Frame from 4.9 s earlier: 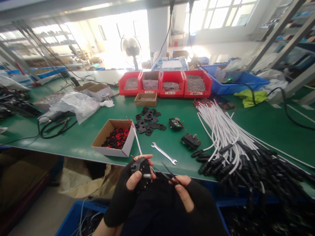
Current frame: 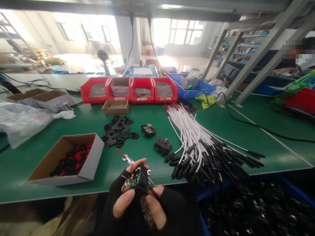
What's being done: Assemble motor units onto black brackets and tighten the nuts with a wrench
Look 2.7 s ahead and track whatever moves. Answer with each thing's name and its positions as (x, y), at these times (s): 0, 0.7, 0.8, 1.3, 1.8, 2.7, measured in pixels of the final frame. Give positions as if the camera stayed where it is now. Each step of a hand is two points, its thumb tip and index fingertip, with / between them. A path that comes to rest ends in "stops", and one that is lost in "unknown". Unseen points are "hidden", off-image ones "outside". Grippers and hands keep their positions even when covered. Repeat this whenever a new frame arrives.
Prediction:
black motor unit with green circuit board: hidden (139, 179) (139, 181) (137, 183) (138, 183) (133, 184)
black tweezers: (152, 191) (150, 200) (150, 204) (149, 203) (153, 195) (141, 185)
right hand: (144, 191)/(141, 208) (156, 195)/(153, 184) (156, 197)/(153, 185) (153, 201)/(152, 193) (152, 194)/(151, 199) (144, 189)/(143, 196)

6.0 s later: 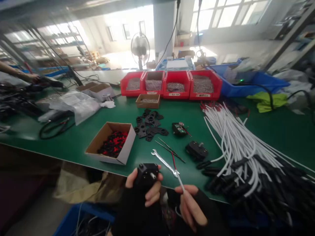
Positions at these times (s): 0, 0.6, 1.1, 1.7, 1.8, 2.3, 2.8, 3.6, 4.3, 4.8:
black motor unit with green circuit board: (147, 177) (149, 175) (150, 176) (148, 175) (147, 175) (146, 173) (149, 159) (143, 154) stops
white cable with red wire tip: (183, 188) (206, 183) (236, 205) (236, 201) (236, 199) (212, 188) (212, 187) (279, 207) (187, 175) (189, 169)
left hand: (140, 167)/(160, 168) (145, 167)/(164, 168) (144, 168)/(163, 170) (141, 166)/(161, 170) (140, 166)/(161, 170) (143, 164)/(158, 172) (157, 164)/(148, 143) outside (126, 179)/(126, 190) (122, 142)/(126, 140)
right hand: (185, 189)/(176, 190) (205, 181)/(198, 190) (239, 194)/(241, 201) (237, 182)/(228, 187) (234, 180)/(225, 186) (212, 184)/(204, 192) (210, 184)/(204, 192) (289, 200)/(279, 197) (185, 174)/(178, 170) (186, 166)/(181, 167)

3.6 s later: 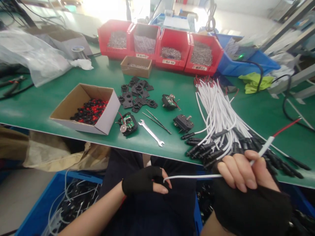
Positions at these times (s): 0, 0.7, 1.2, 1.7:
white cable with red wire tip: (246, 165) (170, 143) (173, 138) (177, 137)
left hand: (170, 195)/(172, 190) (103, 147)/(103, 157) (101, 111)/(106, 110) (104, 106)/(104, 108)
right hand: (257, 159)/(248, 157) (169, 142)/(162, 140) (171, 135)/(165, 136) (175, 134)/(170, 136)

